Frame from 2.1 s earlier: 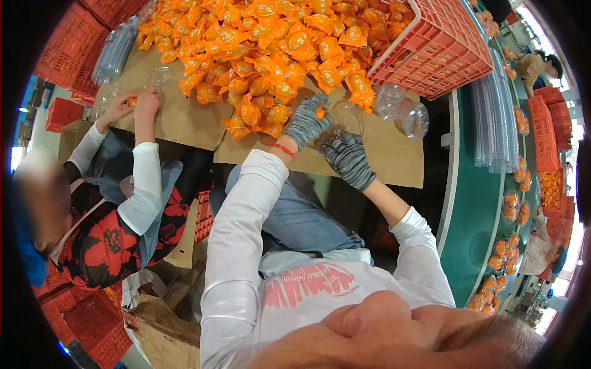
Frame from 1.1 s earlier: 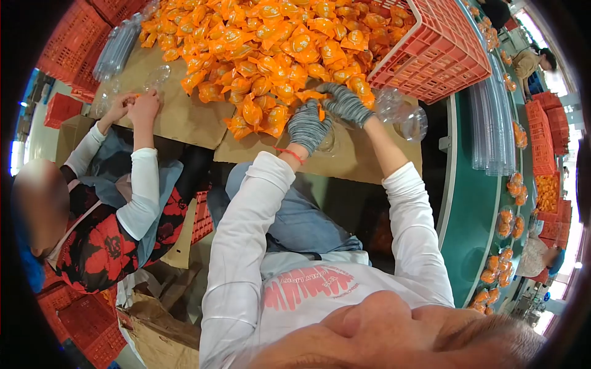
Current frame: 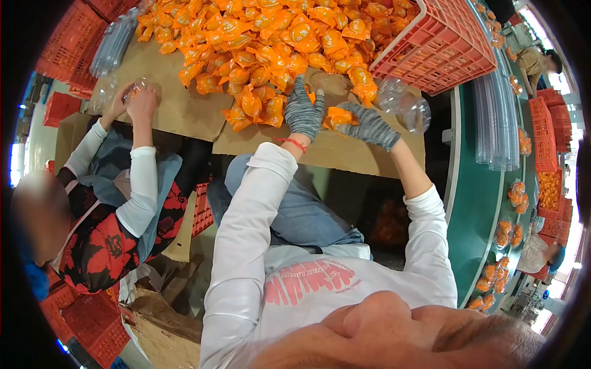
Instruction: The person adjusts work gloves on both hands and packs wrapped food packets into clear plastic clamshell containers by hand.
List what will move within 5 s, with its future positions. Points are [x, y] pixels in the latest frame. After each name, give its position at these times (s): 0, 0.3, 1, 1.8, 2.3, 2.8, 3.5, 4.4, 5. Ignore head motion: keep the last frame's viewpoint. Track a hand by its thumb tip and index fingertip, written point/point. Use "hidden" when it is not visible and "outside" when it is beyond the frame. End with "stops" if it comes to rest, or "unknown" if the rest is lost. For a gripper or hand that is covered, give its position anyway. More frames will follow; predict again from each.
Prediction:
clear plastic clamshell container: [325, 103] [323, 99] [325, 95] [326, 94] [327, 94] [323, 98] [331, 97] [336, 110] [326, 108]
orange wrapped food packet: [311, 96] [306, 96] [310, 96] [311, 98] hidden hidden [323, 100] [330, 109] [321, 101]
orange wrapped food packet: [340, 117] [329, 108] [325, 114] [327, 114] [327, 116] [329, 113] [332, 108] [344, 122] hidden
left hand: [321, 93]/[297, 76] [316, 95]/[298, 77] [316, 93]/[314, 81] [316, 95]/[314, 85] [316, 94]/[317, 87] [332, 116]/[322, 86] [335, 120]/[316, 86] [328, 121]/[325, 104] [321, 110]/[325, 112]
right hand: [339, 129]/[339, 109] [322, 115]/[332, 92] [327, 105]/[334, 104] [328, 101]/[335, 97] [327, 103]/[333, 98] [323, 106]/[332, 103] [348, 96]/[347, 78] [340, 107]/[331, 92] [329, 108]/[323, 91]

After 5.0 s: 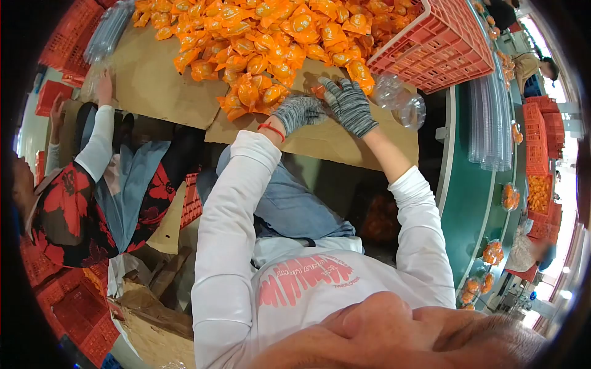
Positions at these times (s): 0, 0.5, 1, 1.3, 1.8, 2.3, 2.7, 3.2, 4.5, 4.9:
clear plastic clamshell container: [324, 98] [322, 97] [333, 91] [341, 100] [491, 219] [518, 222] stops
orange wrapped food packet: [319, 91] [317, 92] [320, 89] [321, 92] [470, 184] hidden hidden hidden hidden hidden
clear plastic clamshell container: hidden hidden hidden hidden hidden [423, 122] [418, 114] [406, 107] [372, 119] [372, 119]
orange wrapped food packet: hidden hidden hidden hidden hidden hidden hidden hidden [246, 89] [251, 74]
orange wrapped food packet: hidden hidden hidden hidden hidden hidden hidden hidden [268, 96] [348, 56]
left hand: [318, 101]/[322, 103] [318, 99]/[321, 103] [319, 124]/[326, 115] [316, 106]/[321, 107] [321, 98]/[328, 100] [319, 97]/[324, 97] [319, 94]/[325, 95] [317, 92]/[322, 93] [248, 103]/[230, 79] [247, 73]/[253, 65]
right hand: [327, 99]/[321, 82] [327, 101]/[327, 87] [320, 99]/[324, 79] [318, 104]/[325, 78] [467, 189]/[477, 171] [405, 127]/[408, 122] [390, 108]/[393, 106] [402, 105]/[409, 98] [273, 108]/[274, 82] [369, 61]/[349, 53]

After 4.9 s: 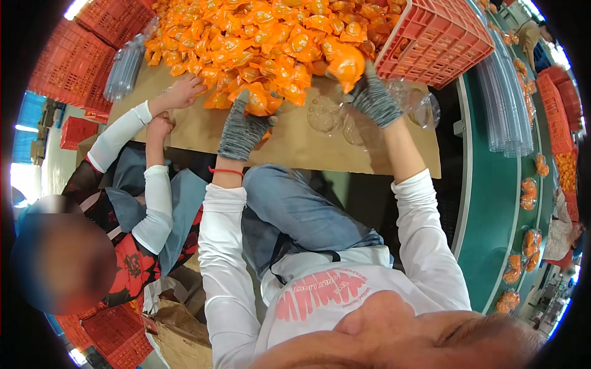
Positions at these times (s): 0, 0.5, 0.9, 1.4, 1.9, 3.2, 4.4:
clear plastic clamshell container: [338, 118] [338, 118] [338, 118] [338, 118] [338, 118] [336, 112] [327, 104]
orange wrapped food packet: [260, 100] [323, 98] [326, 103] [338, 118] [340, 118] hidden [354, 128]
orange wrapped food packet: [345, 66] [367, 78] [341, 97] [344, 102] [339, 99] hidden [351, 110]
left hand: [255, 100]/[260, 91] [329, 94]/[324, 91] [332, 109]/[323, 104] [342, 114]/[332, 103] [343, 117]/[330, 100] [348, 126]/[345, 101] [341, 121]/[340, 107]
right hand: [364, 67]/[346, 63] [374, 77]/[361, 72] [337, 105]/[337, 87] [343, 115]/[345, 90] [345, 113]/[337, 93] [353, 117]/[360, 100] [357, 105]/[354, 93]

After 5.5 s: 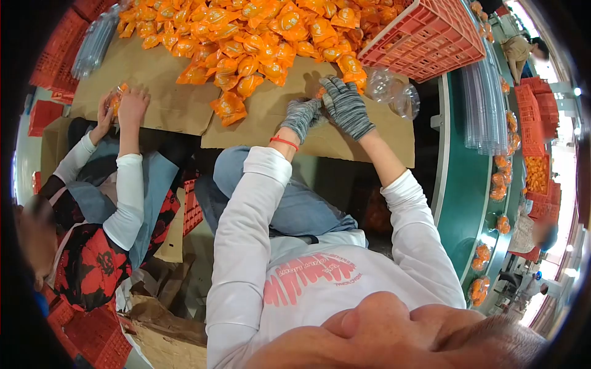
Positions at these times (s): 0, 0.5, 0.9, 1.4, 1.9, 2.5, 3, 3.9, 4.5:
clear plastic clamshell container: [323, 100] [325, 95] [348, 101] hidden hidden hidden hidden hidden hidden
orange wrapped food packet: [320, 93] [324, 92] [349, 101] hidden hidden hidden hidden hidden hidden
clear plastic clamshell container: hidden hidden hidden [408, 104] [398, 92] [391, 87] [307, 109] [289, 111] [289, 111]
orange wrapped food packet: hidden hidden hidden hidden [225, 108] [225, 108] [225, 108] [234, 101] [290, 117]
left hand: [319, 99]/[320, 102] [328, 106]/[326, 114] [341, 120]/[339, 122] [336, 107]/[337, 110] [332, 106]/[331, 107] [333, 106]/[334, 107] [265, 83]/[259, 78] [249, 109]/[240, 103] [294, 133]/[282, 106]
right hand: [326, 100]/[322, 82] [325, 100]/[326, 81] [344, 107]/[351, 85] [471, 181]/[476, 173] [377, 102]/[385, 97] [392, 100]/[393, 93] [309, 142]/[303, 127] [284, 80]/[290, 64] [285, 85]/[289, 66]

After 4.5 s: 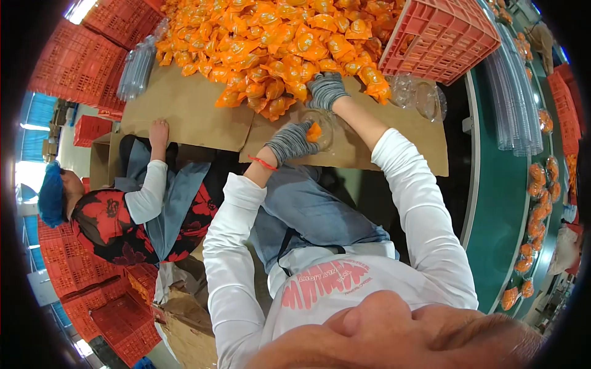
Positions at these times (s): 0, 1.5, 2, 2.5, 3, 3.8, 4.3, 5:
clear plastic clamshell container: [316, 129] [350, 124] [349, 115] [345, 121] [345, 121] [362, 152] [325, 162] [316, 122]
orange wrapped food packet: [313, 132] [321, 134] [303, 120] [299, 130] [288, 143] [293, 146] [293, 173] [297, 160]
orange wrapped food packet: hidden [324, 98] [324, 98] [324, 98] [324, 98] [324, 98] [309, 115] [338, 128]
left hand: [317, 147]/[307, 123] [335, 124]/[329, 117] [304, 101]/[302, 97] [307, 112]/[298, 107] [288, 122]/[290, 121] [319, 140]/[307, 138] [307, 164]/[303, 166] [303, 141]/[301, 144]
right hand: [308, 102]/[312, 84] [349, 166]/[345, 148] [353, 147]/[345, 138] [361, 132]/[355, 129] [367, 143]/[368, 127] [371, 155]/[365, 143] [324, 122]/[310, 108] [332, 142]/[342, 125]

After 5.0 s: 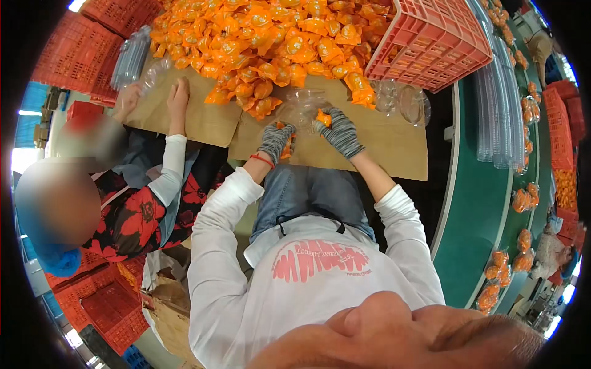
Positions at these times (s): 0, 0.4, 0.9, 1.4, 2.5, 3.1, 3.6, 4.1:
clear plastic clamshell container: [304, 111] [301, 102] [314, 92] [313, 97] [314, 96] [321, 99] [317, 99] [310, 106]
orange wrapped food packet: [286, 143] [269, 123] [304, 105] [310, 111] [314, 109] [312, 112] [308, 110] [306, 102]
left hand: [292, 128]/[290, 130] [281, 119]/[278, 111] [310, 100]/[304, 92] [314, 107]/[307, 101] [313, 113]/[308, 99] [324, 124]/[302, 98] stops
right hand: [315, 124]/[325, 112] [313, 122]/[320, 108] [314, 113]/[324, 103] [321, 120]/[329, 106] [325, 121]/[330, 107] [333, 119]/[329, 108] [335, 91]/[335, 79] [310, 110]/[311, 90]

